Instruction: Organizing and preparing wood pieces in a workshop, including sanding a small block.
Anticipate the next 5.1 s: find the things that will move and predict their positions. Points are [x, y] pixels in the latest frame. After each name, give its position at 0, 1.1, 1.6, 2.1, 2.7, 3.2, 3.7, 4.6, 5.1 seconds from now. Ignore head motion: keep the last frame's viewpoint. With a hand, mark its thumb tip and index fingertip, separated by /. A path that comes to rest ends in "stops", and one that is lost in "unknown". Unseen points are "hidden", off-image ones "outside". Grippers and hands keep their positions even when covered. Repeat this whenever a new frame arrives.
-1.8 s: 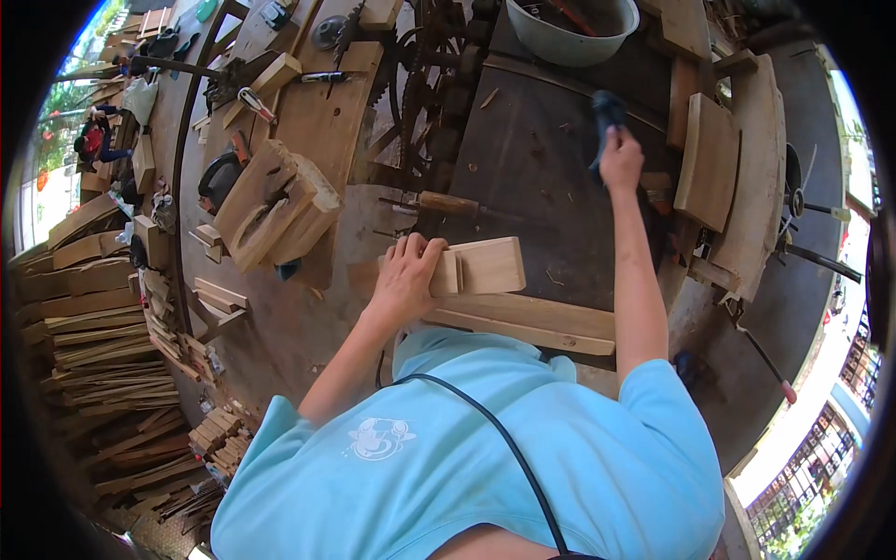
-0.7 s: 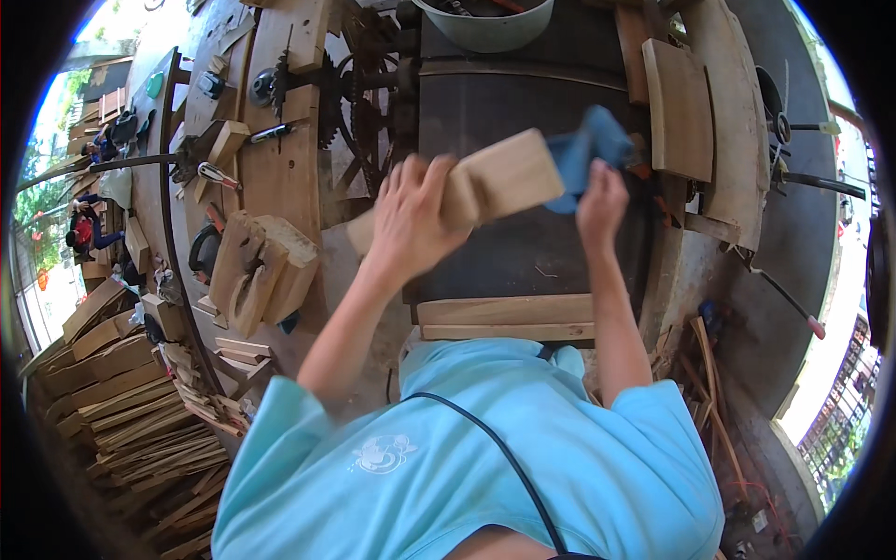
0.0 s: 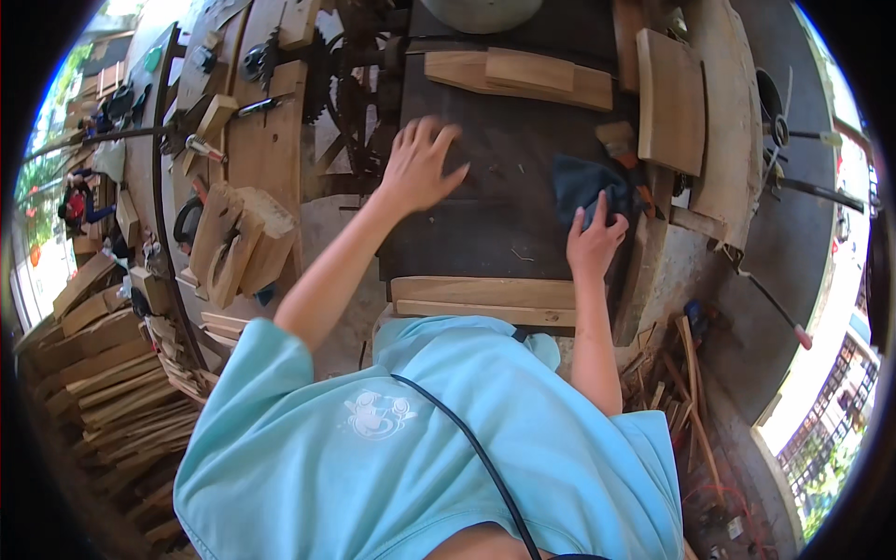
blue cloth: [591, 190] [391, 209] [577, 243] [471, 223] [398, 236] [460, 215] [563, 180] stops
wood-handled chisel: hidden [342, 285] [344, 269] [330, 252] [346, 251] [414, 205] [466, 148] [465, 119] [465, 119]
long plank with narrow strip: [486, 300] [486, 300] [486, 300] [486, 300] [486, 300] [486, 300] [486, 300] [499, 295] [448, 326]
wide curved wooden board: [671, 102] [671, 102] [671, 102] [671, 102] [671, 102] [671, 102] [663, 86] [576, 164] [488, 260]
left hand: [463, 171]/[456, 128] [350, 314]/[343, 309] [346, 299]/[340, 291] [333, 285]/[329, 275] [345, 285]/[342, 273] [407, 238]/[398, 233] [423, 175]/[399, 156] [499, 320]/[498, 271] [444, 348]/[442, 307]
right hand: [584, 209]/[609, 193] [388, 214]/[396, 193] [560, 252]/[587, 242] [499, 234]/[513, 209] [404, 237]/[415, 210] [461, 235]/[470, 209] [635, 123]/[677, 103] [599, 224]/[634, 150] [514, 295]/[487, 250]

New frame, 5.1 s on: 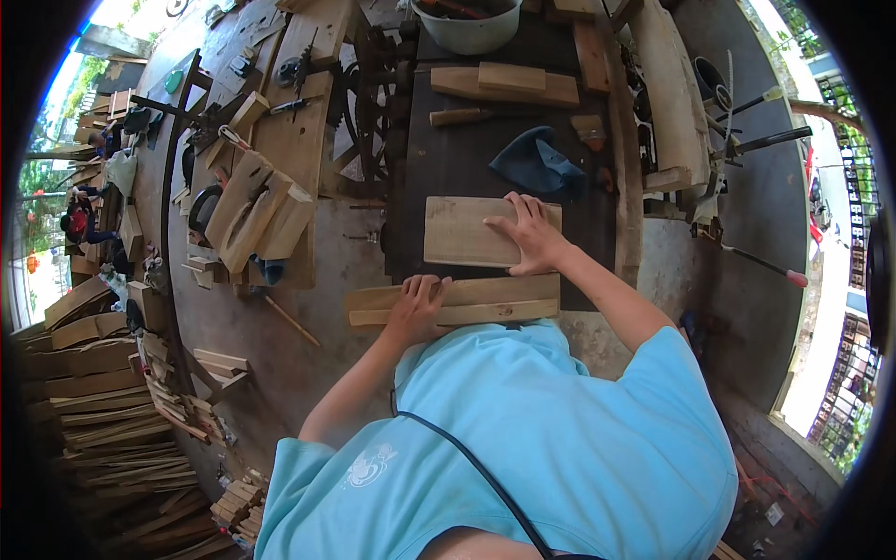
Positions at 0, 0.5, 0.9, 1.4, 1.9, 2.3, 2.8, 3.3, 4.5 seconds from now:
long plank with narrow strip: [455, 300] [490, 267] [491, 264] [491, 260] [490, 259] [488, 255] [490, 258] [476, 240] [497, 247]
thick block with dark end: hidden hidden hidden hidden hidden hidden outside outside [659, 60]
flat wooden panel: hidden hidden hidden hidden hidden hidden outside outside [640, 129]
left hand: [451, 327]/[449, 279] [483, 296]/[488, 243] [480, 295]/[493, 239] [485, 292]/[508, 242] [488, 295]/[510, 246] [486, 291]/[508, 241] [486, 296]/[509, 244] [494, 260]/[516, 233] [491, 285]/[509, 234]
right hand: [516, 267]/[489, 220] [523, 229]/[526, 217] [597, 99]/[598, 100] [599, 106]/[604, 99] [510, 7]/[508, 4] [578, 84]/[592, 63] [579, 77]/[589, 61] outside [715, 100]/[714, 112]

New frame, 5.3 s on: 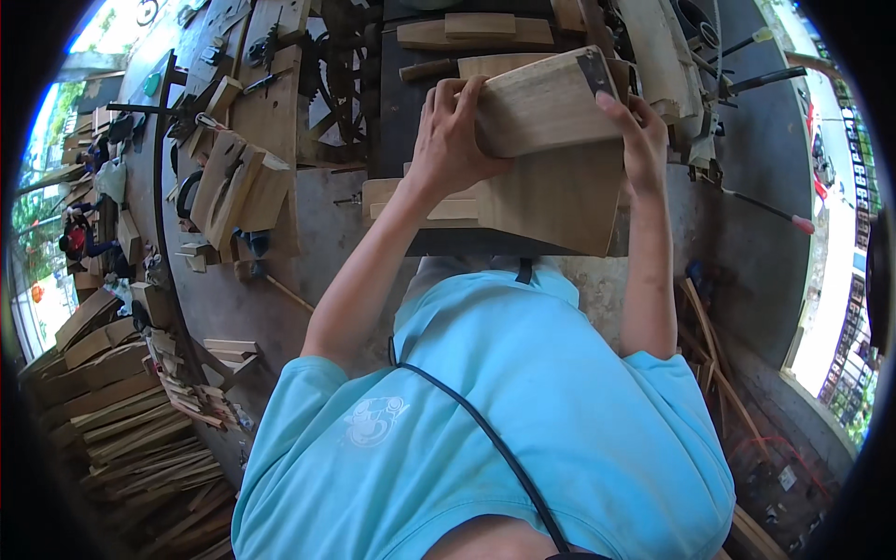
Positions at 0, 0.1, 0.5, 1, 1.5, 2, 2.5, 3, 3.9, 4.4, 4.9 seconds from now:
long plank with narrow strip: [441, 206] [441, 206] [441, 206] [441, 206] [441, 206] [476, 208] [549, 120] [472, 199] [464, 203] [468, 203] [473, 208]
thick block with dark end: [543, 104] [546, 94] [524, 87] [355, 181] [354, 218] [371, 211] [475, 199] [466, 178] stops
flat wooden panel: [549, 189] [550, 180] [533, 170] [525, 97] [514, 77] [514, 77] [514, 77] [514, 77] [514, 77] [514, 77] [517, 84]
left hand: [506, 159]/[487, 79] [508, 154]/[485, 77] [515, 146]/[472, 91] [382, 214]/[359, 187] [381, 251]/[354, 224] [381, 262]/[347, 225] [452, 225]/[460, 168] [437, 248]/[421, 204] [458, 222]/[454, 167] [461, 236]/[450, 167] [486, 147]/[457, 118]
right hand: [602, 94]/[608, 95] [623, 73]/[593, 83] [570, 84]/[554, 89] [583, 72]/[580, 71] [534, 73]/[552, 56] [499, 235]/[478, 191] [570, 194]/[592, 144] [483, 231]/[447, 195] [492, 223]/[475, 164] [518, 125]/[543, 104] [539, 110]/[560, 120]

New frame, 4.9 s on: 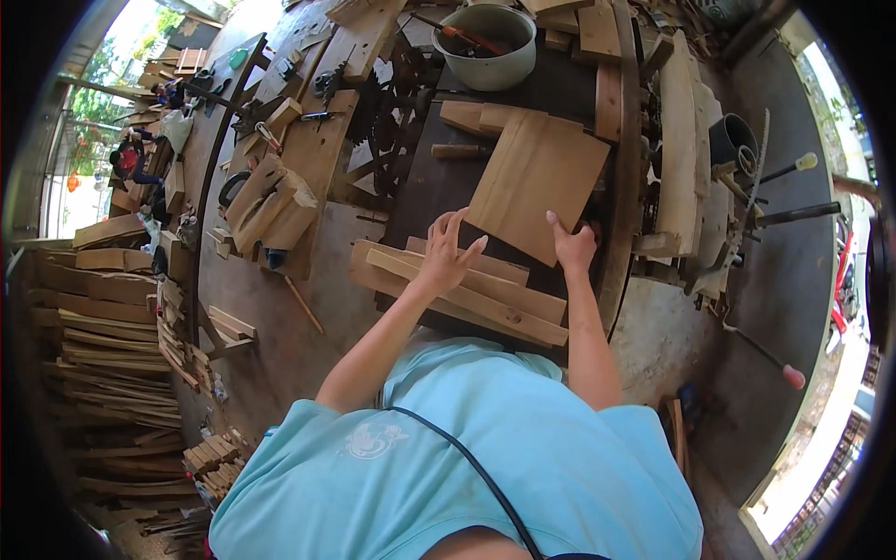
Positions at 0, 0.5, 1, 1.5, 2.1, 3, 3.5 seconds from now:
blue cloth: hidden hidden hidden [564, 204] [565, 185] [544, 175] [542, 150]
wood-handled chisel: [463, 151] [463, 151] [416, 175] [418, 197] [439, 198] [469, 189] [487, 174]
flat wooden panel: [538, 183] [554, 192] [512, 230] [476, 188] [471, 165] stops
left hand: [483, 242]/[467, 208] [477, 175]/[468, 150] [403, 195]/[394, 187] [415, 215]/[400, 216] [438, 213]/[426, 206] [463, 205]/[461, 175] [485, 189]/[481, 165]
right hand: [550, 214]/[571, 228] [585, 210]/[586, 225] [569, 246]/[557, 263] [515, 199]/[518, 213] [545, 209]/[553, 189] [572, 195]/[588, 194] [586, 47]/[619, 37]

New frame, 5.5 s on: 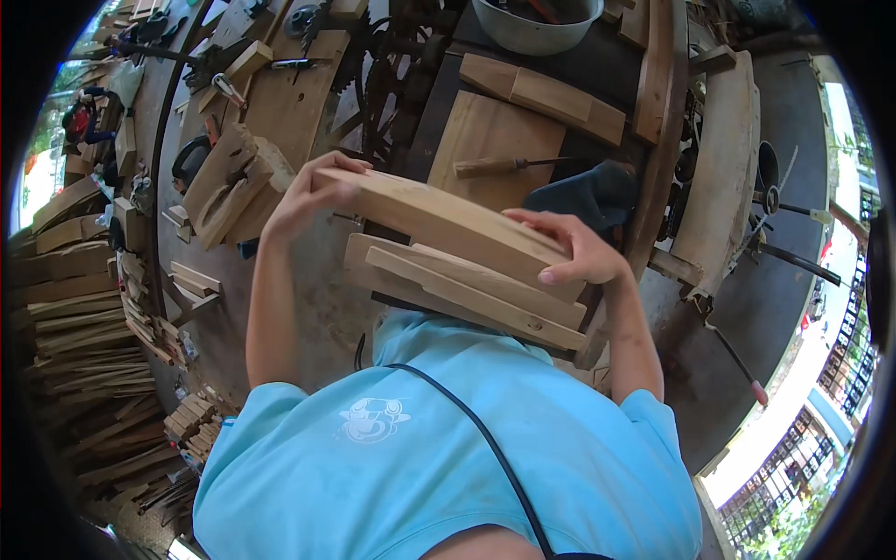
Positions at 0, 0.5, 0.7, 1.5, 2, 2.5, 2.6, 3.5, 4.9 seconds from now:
small wooden block: [552, 95] [552, 95] [552, 95] [544, 130] [552, 191] stops
curved wooden rail: [536, 106] [536, 106] [536, 106] [536, 106] [536, 106] [536, 106] [536, 106] [443, 101] [545, 86]
tapered plank with slot: [451, 227] [468, 175] [456, 173] [421, 168] [424, 165] [484, 143] [526, 154] [625, 131] [460, 62]
left hand: [343, 171]/[354, 168] [388, 205]/[387, 150] [391, 214]/[375, 160] [344, 207]/[326, 157] [317, 173]/[340, 124] [409, 69]/[441, 26] [451, 77]/[459, 20] [437, 137]/[419, 83] [539, 119]/[546, 68]
right hand: [546, 288]/[506, 218] [561, 226]/[522, 149] [558, 205]/[509, 133] [551, 151]/[559, 112] [544, 170]/[539, 124] [541, 245]/[486, 191] [552, 245]/[514, 195] [633, 198]/[656, 137] [629, 191]/[633, 183]

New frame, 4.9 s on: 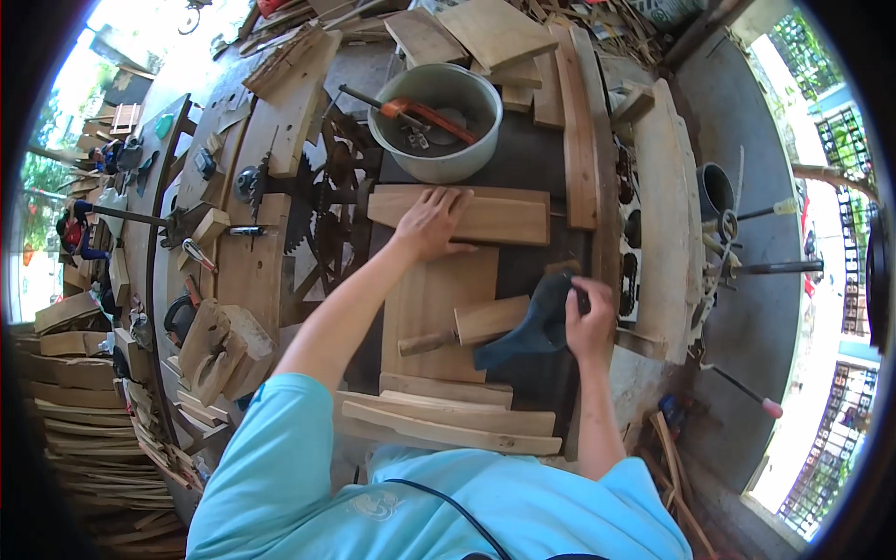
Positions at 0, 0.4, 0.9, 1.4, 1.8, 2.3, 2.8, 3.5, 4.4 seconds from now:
small wooden block: [491, 319] [491, 319] [491, 319] [491, 319] [491, 319] [491, 319] [491, 319] [512, 297] [573, 331]
wood-handled chisel: [431, 342] [431, 342] [431, 342] [431, 342] [431, 342] [431, 342] [434, 333] [438, 322] [547, 390]
flat wooden panel: [496, 31] [496, 31] [504, 32] [655, 300] [603, 492] outside [423, 499] [308, 409] [432, 360]
left hand: [473, 247]/[468, 192] [476, 247]/[475, 198] [463, 251]/[470, 199] [468, 243]/[468, 191] [423, 378]/[400, 329] [393, 441]/[367, 395] [367, 444]/[378, 430] [272, 455]/[271, 438] [414, 388]/[439, 377]
right hand: [574, 293]/[577, 282] [552, 55]/[567, 78] [567, 35]/[576, 53] [757, 308]/[756, 299] [682, 460]/[695, 446] [676, 451]/[676, 419] [533, 441]/[528, 418] [471, 327]/[455, 301] [556, 371]/[547, 362]

